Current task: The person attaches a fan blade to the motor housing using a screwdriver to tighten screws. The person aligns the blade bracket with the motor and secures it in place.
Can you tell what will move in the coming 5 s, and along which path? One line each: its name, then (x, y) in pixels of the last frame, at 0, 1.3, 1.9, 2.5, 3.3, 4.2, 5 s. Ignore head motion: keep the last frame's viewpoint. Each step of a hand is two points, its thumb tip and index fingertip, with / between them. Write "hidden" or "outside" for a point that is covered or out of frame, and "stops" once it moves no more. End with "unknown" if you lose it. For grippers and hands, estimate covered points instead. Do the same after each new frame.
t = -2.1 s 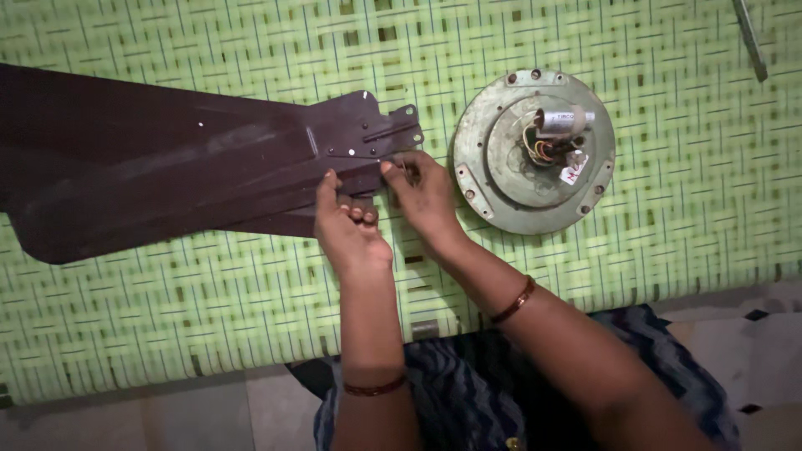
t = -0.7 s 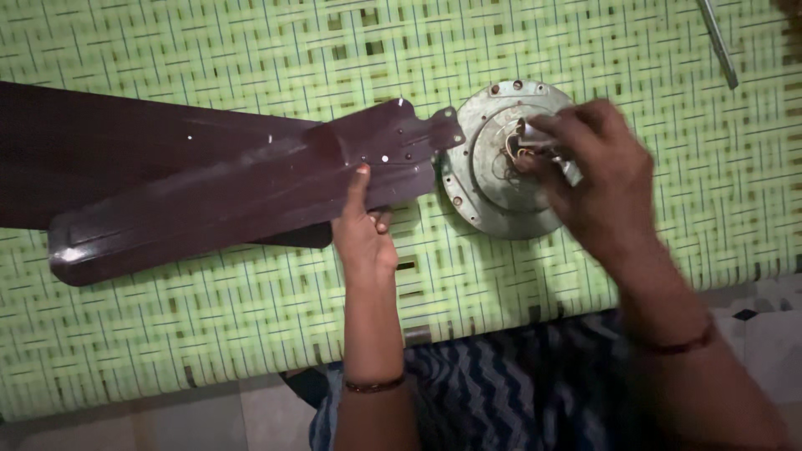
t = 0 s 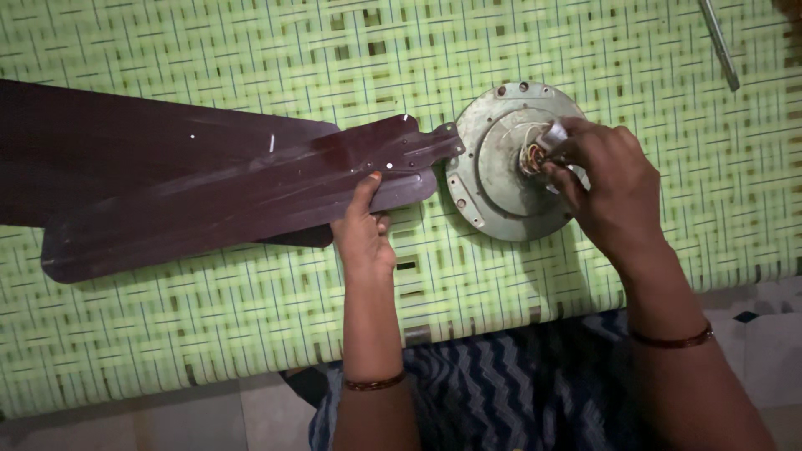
maroon fan blade: (247, 203) (234, 175) (233, 182) (200, 174) (201, 177) (193, 176) (187, 175)
left hand: (376, 179)/(352, 175) (361, 182)/(345, 173) (355, 177)/(333, 173) (358, 179)/(322, 168) (347, 192)/(360, 247) (384, 172)/(445, 172) (292, 194)/(302, 214)
right hand: (548, 171)/(559, 156) (487, 241)/(482, 192) (478, 212)/(487, 199) (454, 239)/(447, 217) (445, 227)/(439, 175) (441, 223)/(435, 204) (463, 209)/(450, 194)

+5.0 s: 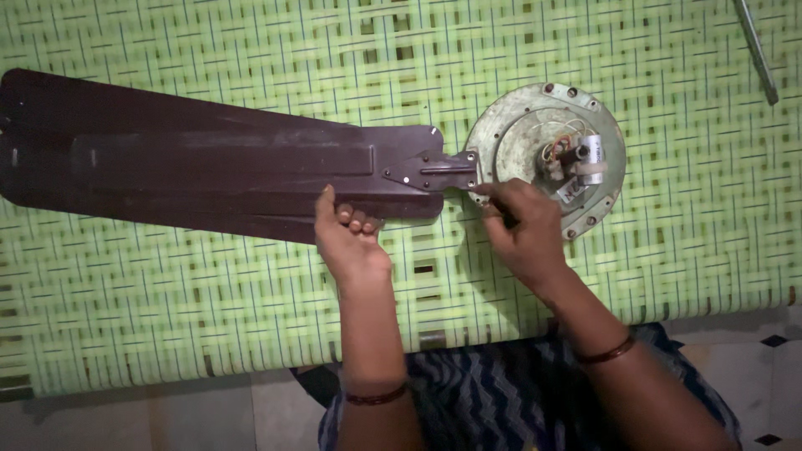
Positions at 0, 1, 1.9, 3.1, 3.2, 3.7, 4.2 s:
maroon fan blade: (228, 165) (226, 170) (218, 162) (221, 153) (222, 146) stops
left hand: (324, 189)/(332, 209) (327, 175)/(340, 187) (340, 172)/(330, 176) (343, 171)/(328, 194) stops
right hand: (491, 210)/(479, 194) (477, 219)/(462, 187) (516, 194)/(507, 171) (489, 194)/(484, 175) (487, 193)/(485, 177) (481, 162)/(478, 152) (474, 155)/(466, 144)

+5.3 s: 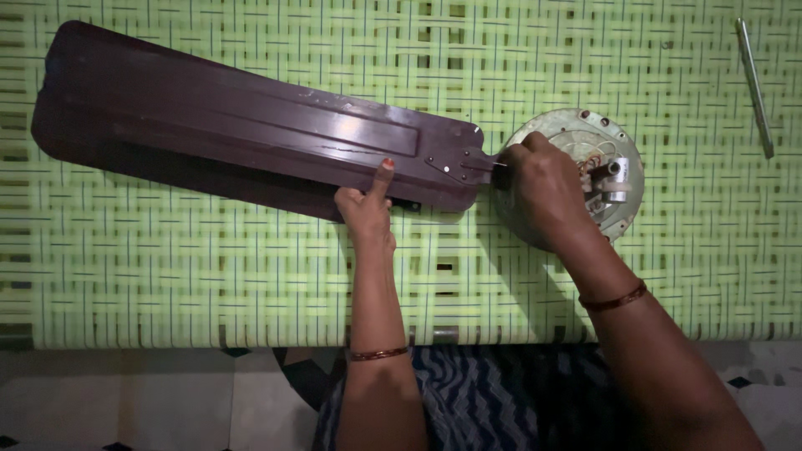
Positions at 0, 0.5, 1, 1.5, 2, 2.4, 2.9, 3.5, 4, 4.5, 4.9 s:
maroon fan blade: (271, 121) (275, 124) (281, 115) (338, 102) (379, 158) (373, 158) (402, 145) (420, 158) stops
round fan motor housing: (569, 182) (571, 183) (596, 188) (651, 194) (659, 185) stops
left hand: (389, 163)/(361, 185) (391, 164)/(364, 186) (417, 169)/(386, 189) (472, 179)/(440, 200) (467, 177)/(456, 195) (467, 187)/(434, 235) (519, 202)/(521, 204) (552, 220)/(558, 228) (595, 241)/(592, 244) (621, 253)/(617, 260) (601, 246)/(602, 245)
right hand: (502, 182)/(504, 165) (504, 184)/(503, 169) (540, 182)/(536, 173) (603, 200)/(607, 188) (604, 208)/(607, 196) (609, 200)/(615, 190) (599, 206)/(602, 199) (573, 234)/(577, 217) (577, 224)/(563, 238) (573, 231)/(550, 235) (572, 227)/(553, 241)

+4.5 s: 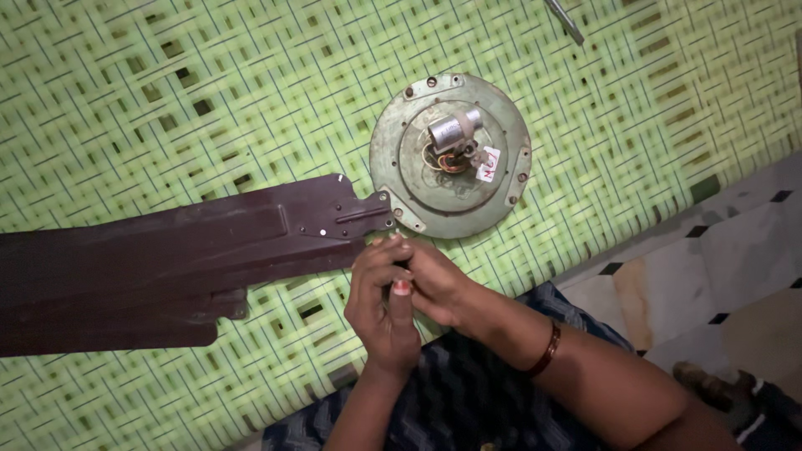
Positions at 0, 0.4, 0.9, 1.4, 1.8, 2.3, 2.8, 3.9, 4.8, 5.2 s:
maroon fan blade: (188, 254) (188, 254) (188, 254) (190, 252) (191, 253) (193, 253) (192, 255) (189, 251) (178, 281) (183, 285)
left hand: (400, 275)/(408, 275) (382, 274)/(391, 265) (337, 245)/(338, 232) (335, 236)/(330, 217) (322, 230)/(323, 226) (318, 223)/(317, 218) (320, 224)/(320, 219) (253, 204)/(236, 194) (234, 206)/(232, 218) (231, 211)/(232, 217)
right hand: (393, 235)/(374, 249) (383, 237)/(375, 258) (389, 215)/(400, 219) (386, 208)/(393, 185) (386, 211)/(392, 193) (412, 180)/(424, 184) (435, 156)/(489, 117) (449, 145)/(459, 126) (430, 162)/(457, 114) (429, 158)/(466, 141)

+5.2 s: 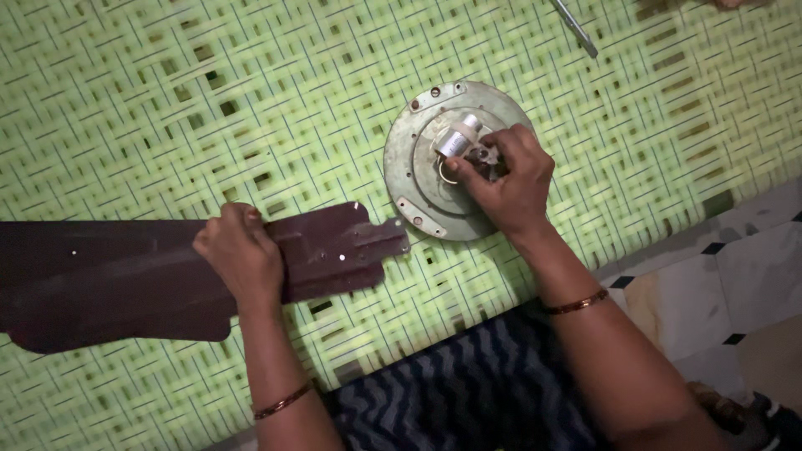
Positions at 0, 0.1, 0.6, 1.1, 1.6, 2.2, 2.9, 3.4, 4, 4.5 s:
left hand: (250, 209)/(251, 214) (245, 211)/(247, 213) (242, 205)/(243, 212) (242, 203)/(243, 212) (242, 200)/(241, 213) (381, 245)/(381, 246) (392, 247)/(387, 245) (390, 244)/(384, 242) (388, 223)/(376, 216) (387, 226)/(374, 206)
right hand: (447, 164)/(485, 149) (447, 166)/(484, 156) (445, 167)/(481, 166) (441, 166)/(479, 165) (441, 170)/(479, 165) (445, 166)/(480, 172) stops

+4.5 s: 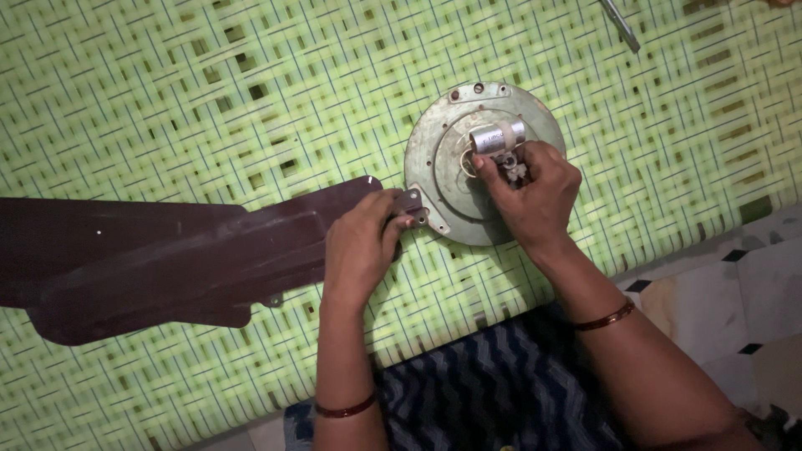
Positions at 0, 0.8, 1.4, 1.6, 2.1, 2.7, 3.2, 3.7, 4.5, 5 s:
left hand: (411, 217)/(398, 196) (406, 200)/(403, 197) (407, 197)/(402, 194) stops

